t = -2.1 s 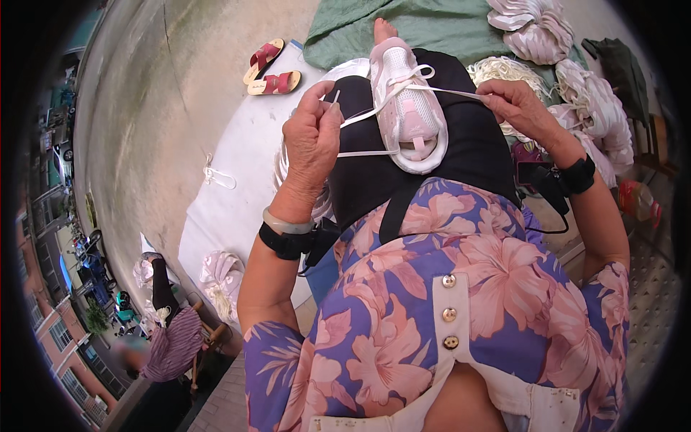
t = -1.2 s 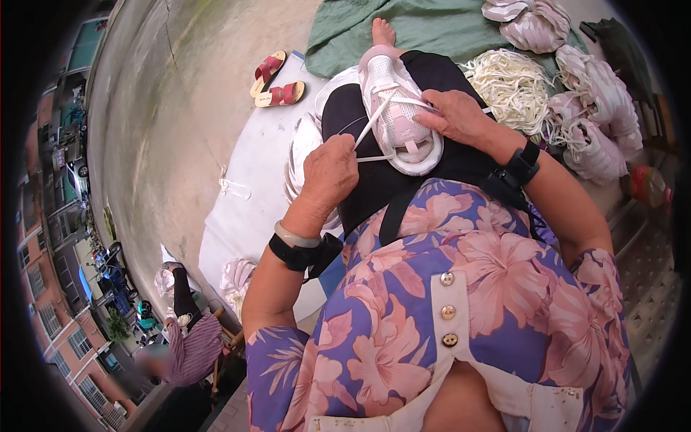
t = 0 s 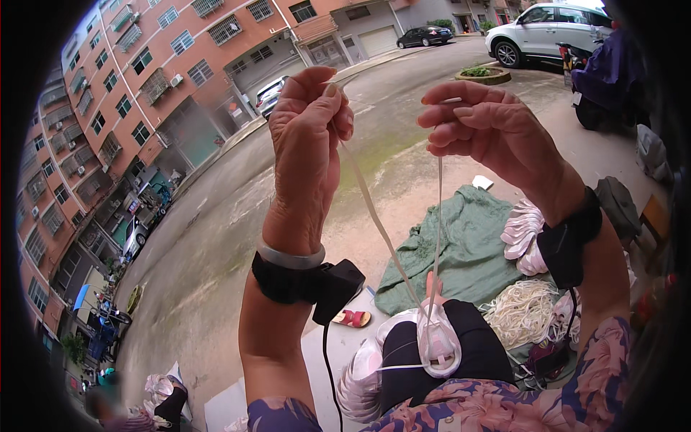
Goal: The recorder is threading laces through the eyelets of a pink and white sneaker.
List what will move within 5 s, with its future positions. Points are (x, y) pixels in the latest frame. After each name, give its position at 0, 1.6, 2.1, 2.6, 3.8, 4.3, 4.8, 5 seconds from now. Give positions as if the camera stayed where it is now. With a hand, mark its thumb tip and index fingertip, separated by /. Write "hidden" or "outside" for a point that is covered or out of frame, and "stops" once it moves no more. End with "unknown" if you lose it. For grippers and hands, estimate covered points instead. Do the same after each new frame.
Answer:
white shoelace: (423, 286) (432, 253) (404, 239) (461, 281) (439, 342) (440, 338) stops
left hand: (336, 88)/(338, 72) (409, 138)/(393, 132) unknown
right hand: (465, 95)/(431, 99) (414, 139)/(404, 146) (586, 260)/(584, 260) (478, 127)/(482, 138) (446, 321)/(448, 322) (442, 316)/(448, 315) stops

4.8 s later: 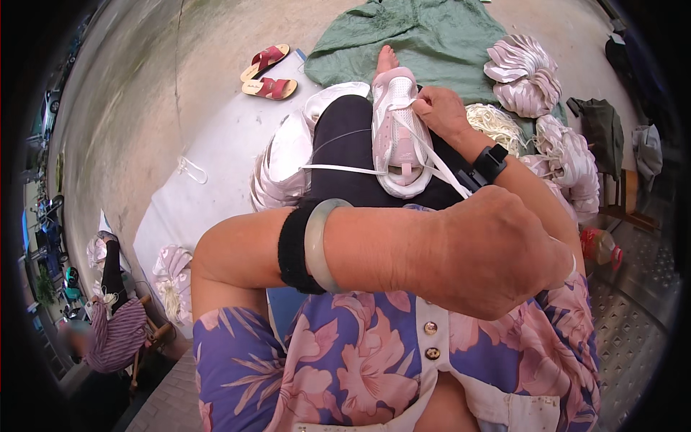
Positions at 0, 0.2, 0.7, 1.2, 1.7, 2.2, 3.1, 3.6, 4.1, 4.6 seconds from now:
white shoelace: (423, 144) (426, 144) (429, 149) (427, 153) (425, 163) (426, 166) (419, 161) (427, 167) (424, 170) (421, 168)
left hand: (517, 280)/(517, 273) (509, 295)/(514, 283) (503, 313)/(501, 294) (472, 317)/(489, 302) (465, 321)/(486, 302) (480, 315)/(483, 296) (460, 320)/(483, 311) (488, 324)/(507, 307) (481, 322)/(495, 309) (489, 326)/(512, 313)
right hand: (416, 102)/(421, 104) (415, 102)/(419, 108) (418, 104)/(419, 109) (427, 91)/(427, 85) (398, 111)/(402, 111) (399, 110)/(404, 109) (395, 87)/(398, 67) (390, 107)/(395, 99) (373, 100)/(376, 96) (393, 89)/(390, 66)

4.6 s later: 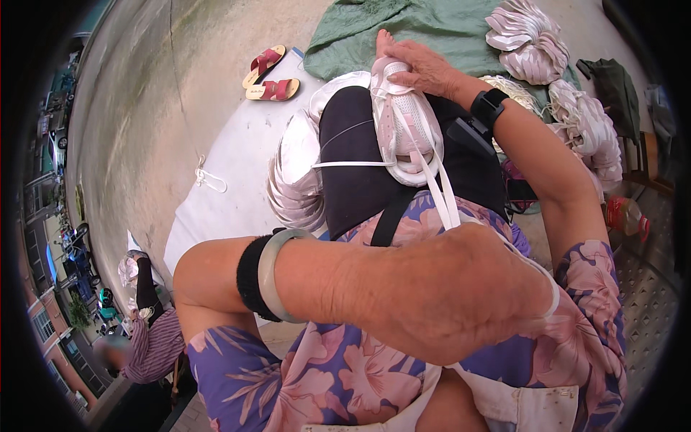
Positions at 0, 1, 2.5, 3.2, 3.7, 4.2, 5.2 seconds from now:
white shoelace: (425, 157) (443, 173) (452, 156) (399, 102) stops
left hand: (498, 329)/(523, 315) (513, 349)/(527, 334) (532, 347)/(546, 331) (263, 165)/(268, 171) (361, 131)/(359, 114) (266, 194)/(266, 187) (303, 143)/(309, 161)
right hand: (392, 74)/(385, 52) (426, 127)/(426, 109) (406, 129)/(402, 118) (509, 123)/(500, 108) (460, 120)/(456, 105) (566, 136)/(563, 125) (497, 123)/(499, 138)

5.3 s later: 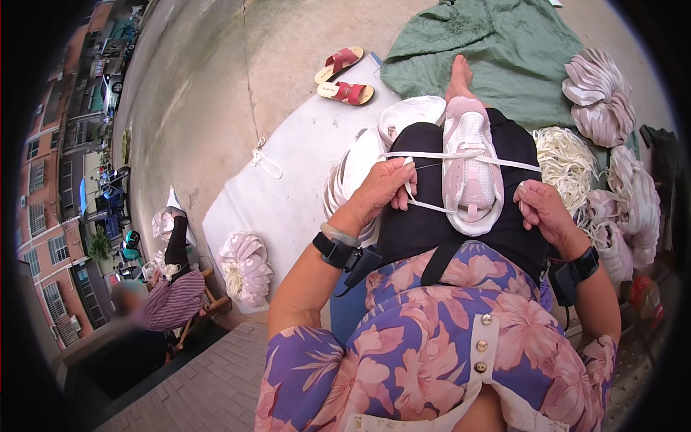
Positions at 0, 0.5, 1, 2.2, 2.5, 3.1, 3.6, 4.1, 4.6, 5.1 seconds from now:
white shoelace: (468, 154) (470, 153) (477, 151) (475, 151) (474, 151) (468, 149) (473, 152) (485, 153) (479, 144) (479, 153)
left hand: (409, 163)/(410, 182) (438, 142)/(447, 151) (421, 140)/(428, 154) (443, 162)/(444, 165) (445, 149)/(449, 145) (439, 144)/(440, 139) (451, 146)/(448, 143) (473, 172)/(459, 149) (461, 169)/(455, 161) (457, 170)/(457, 155)
right hand: (523, 186)/(522, 200) (504, 135)/(503, 141) (499, 148)/(502, 159) (495, 147)/(496, 157) (497, 147)/(497, 158) (487, 157)/(492, 155) (490, 160)/(498, 159) (501, 162)/(500, 155) (462, 163)/(466, 160) (506, 184)/(512, 186)

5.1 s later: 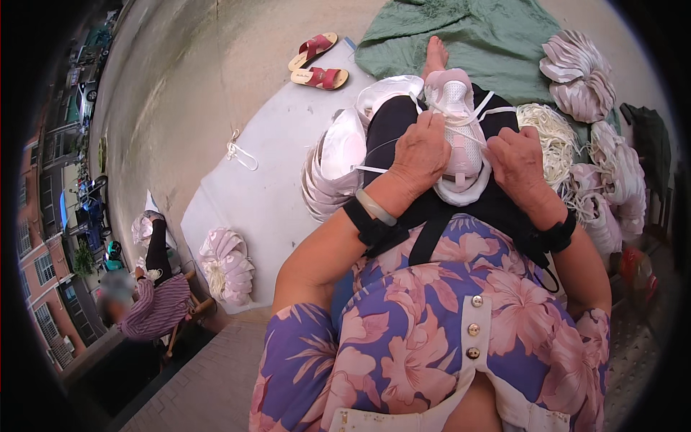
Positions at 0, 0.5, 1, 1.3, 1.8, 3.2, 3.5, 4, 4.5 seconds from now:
left hand: (441, 139)/(440, 124) (432, 129)/(429, 118) (428, 118)/(427, 117) (421, 104)/(425, 114) (445, 133)/(440, 124) (460, 141)/(462, 129) (457, 136)/(458, 128) stops
right hand: (492, 152)/(499, 153) (551, 202)/(554, 194) (493, 138)/(494, 127) (490, 145)/(493, 145) (571, 182)/(571, 189) (510, 100)/(509, 96) (525, 118)/(526, 113) (484, 128)/(485, 125) (482, 127)/(485, 124)

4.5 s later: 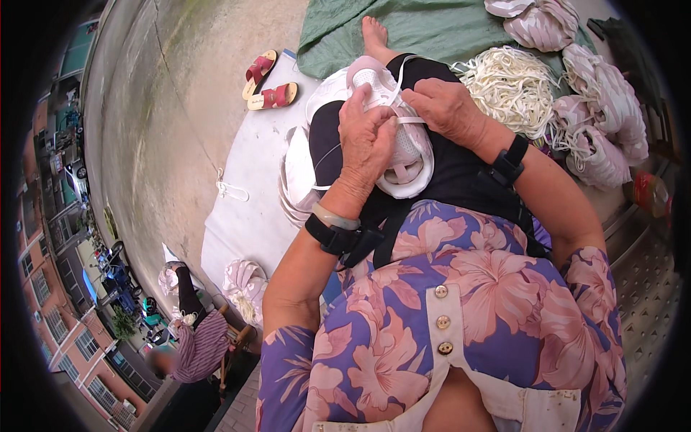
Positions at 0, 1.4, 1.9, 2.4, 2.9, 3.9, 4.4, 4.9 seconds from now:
white shoelace: (394, 103) (405, 95) (415, 101) (380, 115) (391, 107) (396, 107) (394, 111) (389, 112)
left hand: (393, 124)/(392, 114) (405, 117)/(397, 109) (406, 124)/(401, 114) (257, 211)/(255, 211) (370, 136)/(374, 111) (378, 135)/(384, 109) (388, 143)/(399, 120) (375, 128)/(370, 111)
right hand: (415, 105)/(416, 102) (424, 112)/(415, 97) (428, 115)/(414, 94) (411, 133)/(411, 97) (413, 97)/(400, 88) (423, 107)/(424, 105) (419, 110)/(423, 110) (419, 112)/(425, 108)

